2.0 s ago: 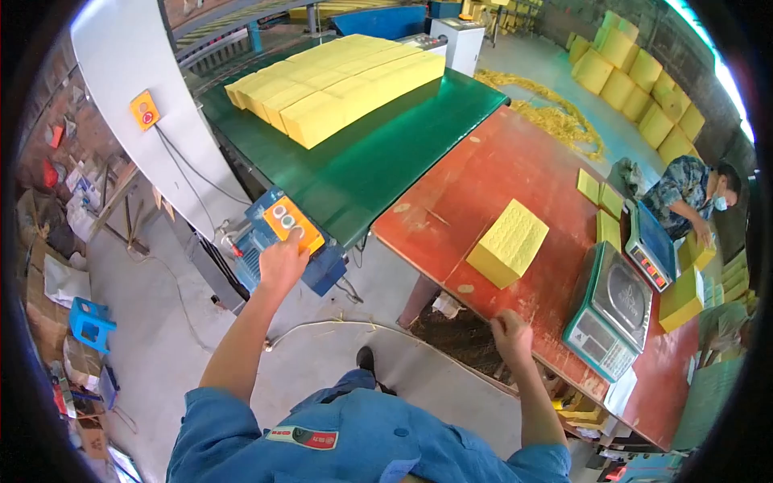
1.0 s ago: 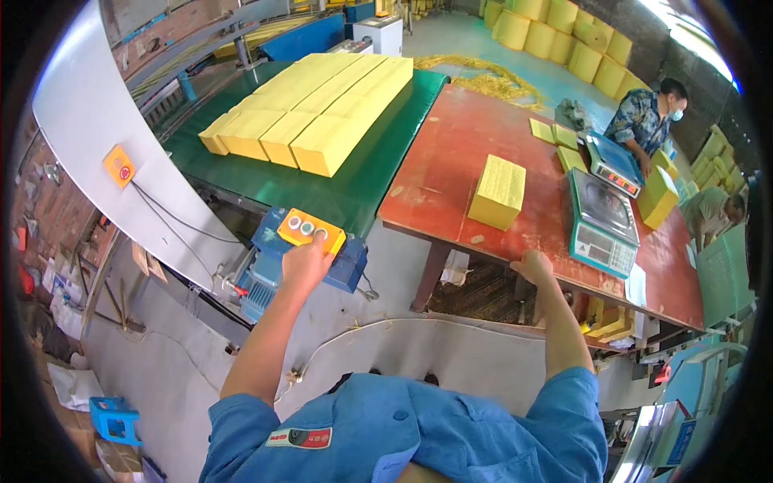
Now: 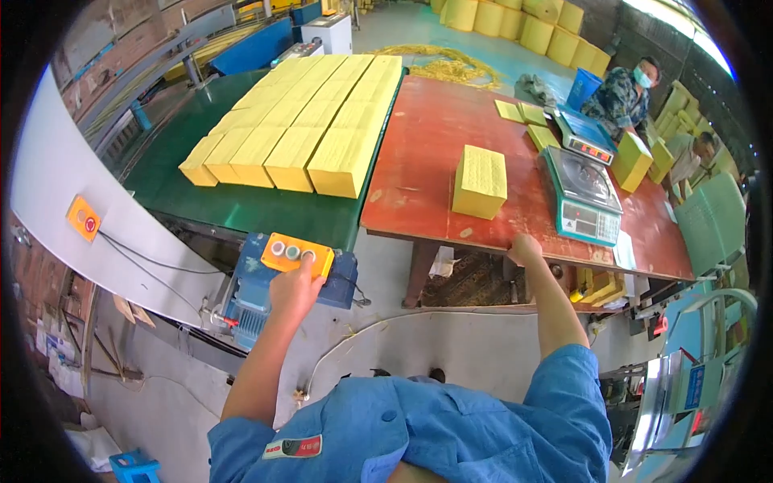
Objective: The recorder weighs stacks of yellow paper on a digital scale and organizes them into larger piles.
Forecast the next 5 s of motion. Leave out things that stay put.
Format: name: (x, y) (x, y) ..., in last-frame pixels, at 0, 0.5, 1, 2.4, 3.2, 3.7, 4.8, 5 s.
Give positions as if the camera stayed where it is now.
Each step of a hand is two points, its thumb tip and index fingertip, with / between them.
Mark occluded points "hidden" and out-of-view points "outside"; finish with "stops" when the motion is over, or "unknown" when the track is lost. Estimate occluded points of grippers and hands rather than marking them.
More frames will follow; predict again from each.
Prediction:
yellow paper stack: (479, 182) (479, 182) (479, 182) (486, 209) (550, 198) (592, 176) (593, 174) (600, 173)
left hand: (322, 281)/(309, 259) (323, 281)/(309, 259) (316, 282)/(303, 258) (507, 193)/(500, 173) (551, 202)/(541, 188) (579, 168)/(579, 171) (558, 166)/(547, 146) (474, 170)/(462, 154)
right hand: (513, 252)/(514, 250) (511, 253)/(515, 251) (511, 252)/(512, 251) (507, 282)/(502, 285) (594, 212)/(595, 199) (617, 172)/(614, 159) (605, 165)/(604, 151) (556, 176)/(551, 160)

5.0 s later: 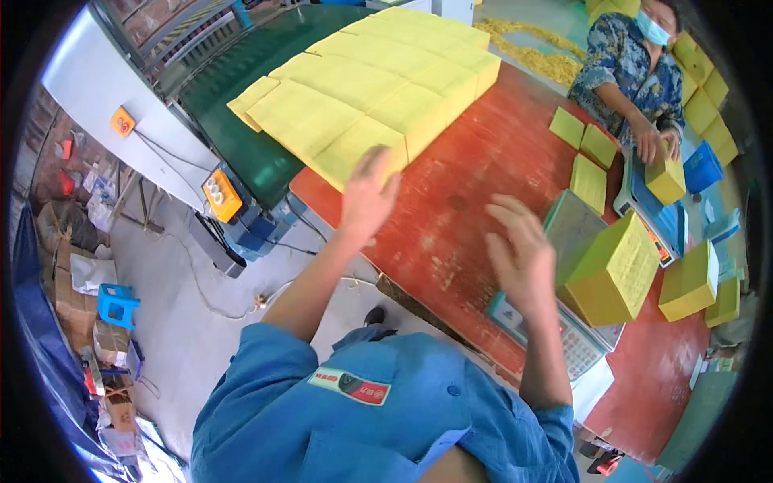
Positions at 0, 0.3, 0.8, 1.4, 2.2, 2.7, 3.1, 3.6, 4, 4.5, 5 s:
yellow paper stack: (360, 152) (375, 175) (390, 206) (457, 280) (419, 268) (411, 275) (398, 260) (401, 255) (571, 232) (654, 240) (650, 246)
left hand: (397, 175)/(387, 149) (368, 174)/(355, 149) (369, 207)/(372, 176) (435, 256)/(476, 251) (396, 275)/(410, 283) (389, 307)/(395, 282) (360, 249)/(378, 255) (364, 250)/(387, 258) (510, 220)/(529, 223) (663, 216)/(645, 227) (657, 219)/(639, 233)
right hand: (495, 239)/(497, 211) (369, 139)/(369, 129) (393, 166)/(394, 163) (490, 290)/(495, 289) (437, 266)/(454, 261) (432, 274)/(447, 272) (441, 275)/(441, 274) (428, 285)/(422, 279) (602, 297)/(600, 273) (666, 277)/(652, 263) (659, 280)/(644, 271)

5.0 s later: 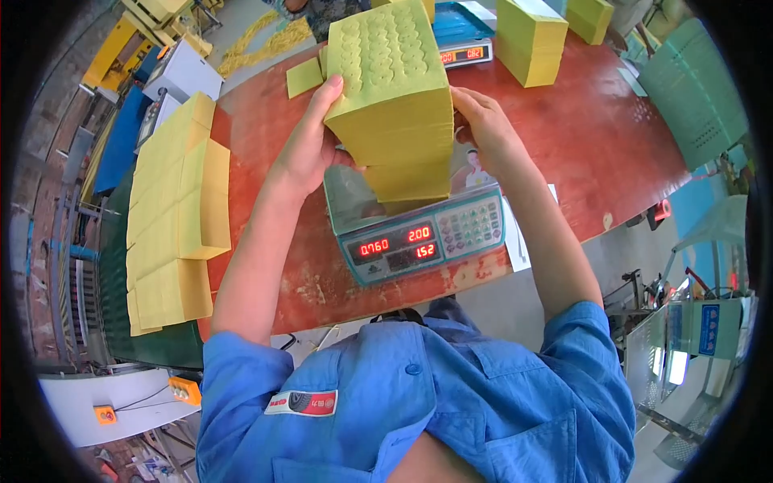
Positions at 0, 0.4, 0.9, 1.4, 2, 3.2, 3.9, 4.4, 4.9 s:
yellow paper stack: (408, 179) (408, 179) (403, 160) (397, 156) stops
yellow paper stack: (390, 87) (393, 88) (384, 79) (370, 76) (377, 89) stops
thin sheaf of yellow paper: hidden hidden hidden hidden hidden hidden (372, 35) (366, 33) (399, 57)
left hand: (335, 77)/(371, 92) (322, 86)/(354, 101) (338, 118)/(356, 103) (330, 119)/(343, 105) (359, 302)/(377, 277) (384, 291)/(397, 283) (367, 97)/(364, 67) (365, 78)/(364, 65) (357, 114)/(377, 102)
right hand: (448, 89)/(432, 100) (452, 93)/(437, 97) (435, 89)/(421, 90) (441, 101)/(415, 97) (430, 302)/(408, 277) (457, 303)/(442, 300) (476, 252)/(463, 257) (455, 267)/(442, 265) (472, 248)/(448, 251)

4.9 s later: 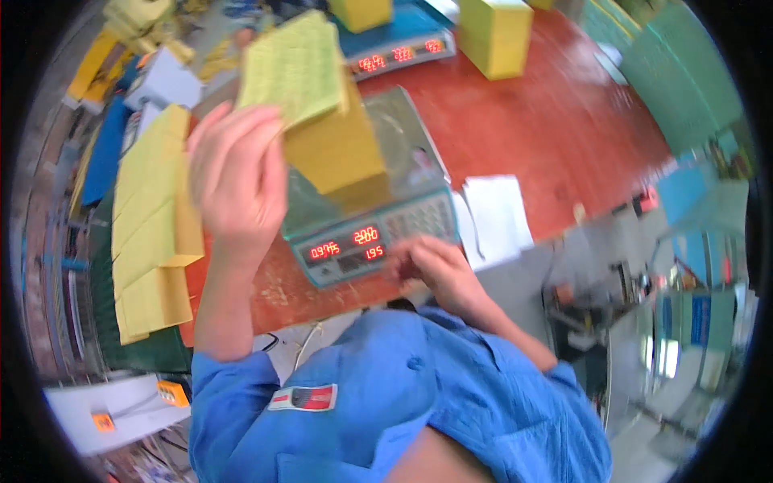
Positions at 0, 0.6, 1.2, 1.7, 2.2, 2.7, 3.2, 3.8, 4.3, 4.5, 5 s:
yellow paper stack: (335, 155) (335, 155) (335, 155) (335, 155) (349, 163) (388, 205) (395, 198) (531, 155) (604, 135) (605, 141) (614, 120)
yellow paper stack: (314, 111) (314, 111) (314, 111) (314, 111) (309, 92) (373, 112) (381, 113) (521, 86) (614, 82) (639, 89) (634, 73)
thin sheaf of yellow paper: (291, 72) (525, 191) (542, 190) (536, 198) stops
left hand: (262, 134)/(276, 121) (495, 283)/(500, 261) (523, 255)/(530, 226) (458, 240)/(459, 230) (274, 125)/(291, 116) (341, 156)/(348, 146) (305, 76)/(350, 74) (487, 70)/(494, 77) (616, 82)/(596, 71) (630, 98)/(630, 55) (619, 108)/(638, 82)
right hand: (413, 252)/(390, 255) (541, 214)/(533, 190) (565, 204)/(558, 185) (560, 196)/(562, 176) (390, 115)/(379, 105) (443, 164)/(433, 140) (442, 194)/(430, 192) (553, 153)/(532, 154) (617, 135)/(607, 133) (623, 156)/(626, 148) (597, 135)/(596, 127)

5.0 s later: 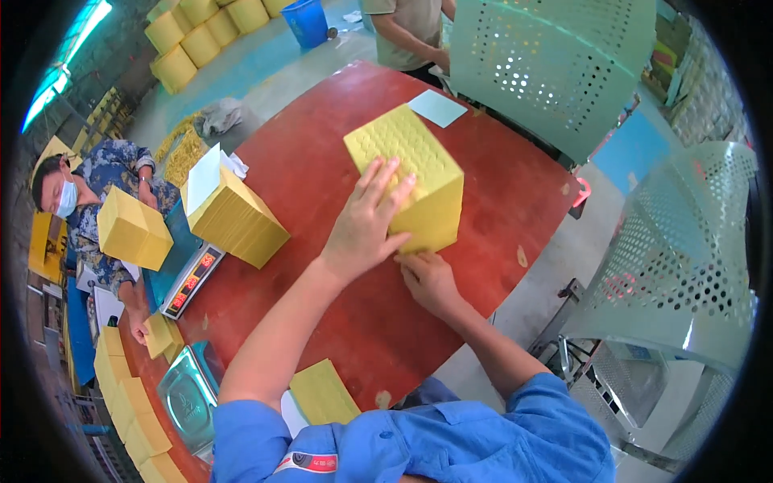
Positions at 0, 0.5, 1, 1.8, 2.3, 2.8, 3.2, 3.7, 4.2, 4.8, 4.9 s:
yellow paper stack: (429, 229) (446, 154) (426, 148) stops
yellow paper stack: (407, 163) (429, 95) (409, 113) stops
yellow paper stack: (154, 434) (154, 434) (154, 434) (154, 434) (154, 429) (172, 443) (209, 476) outside (172, 404) (171, 413) (170, 413)
left hand: (407, 235)/(417, 178) (438, 139)/(436, 89) (387, 323)/(377, 279) (172, 463)/(170, 458) (153, 424)/(146, 418) (166, 443)/(157, 434) outside/(199, 474) outside/(207, 478) (168, 405)/(171, 386) (179, 430)/(166, 422) (182, 431)/(168, 422)
right hand: (407, 269)/(402, 260) (428, 202)/(432, 180) (422, 263)/(413, 257) outside (143, 428)/(136, 423) (161, 430)/(158, 426) outside/(250, 480) outside (170, 412)/(160, 399) (167, 401)/(158, 389) (163, 401)/(150, 387)

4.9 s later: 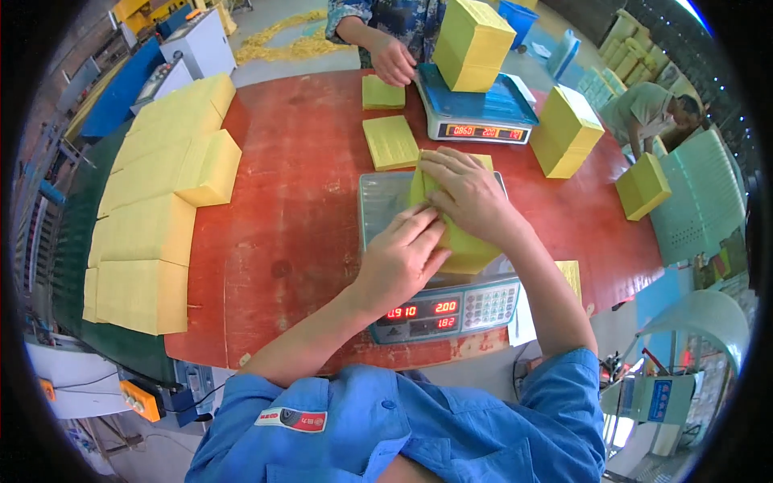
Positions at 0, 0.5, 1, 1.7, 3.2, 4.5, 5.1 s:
yellow paper stack: (208, 168) (208, 168) (235, 200) (266, 242) (497, 175) (470, 171) (471, 172)
left hand: (442, 250)/(443, 224) (270, 160)/(262, 140) (255, 177)/(254, 166) (256, 333)/(263, 326) (440, 128)/(460, 136) (435, 131)/(437, 136) (424, 131)/(431, 140)
right hand: (434, 195)/(426, 164) (380, 258)/(369, 224) (279, 293)/(267, 274) (261, 232)/(266, 223) (540, 196)/(521, 179) (511, 192)/(494, 176) (506, 197)/(494, 182)

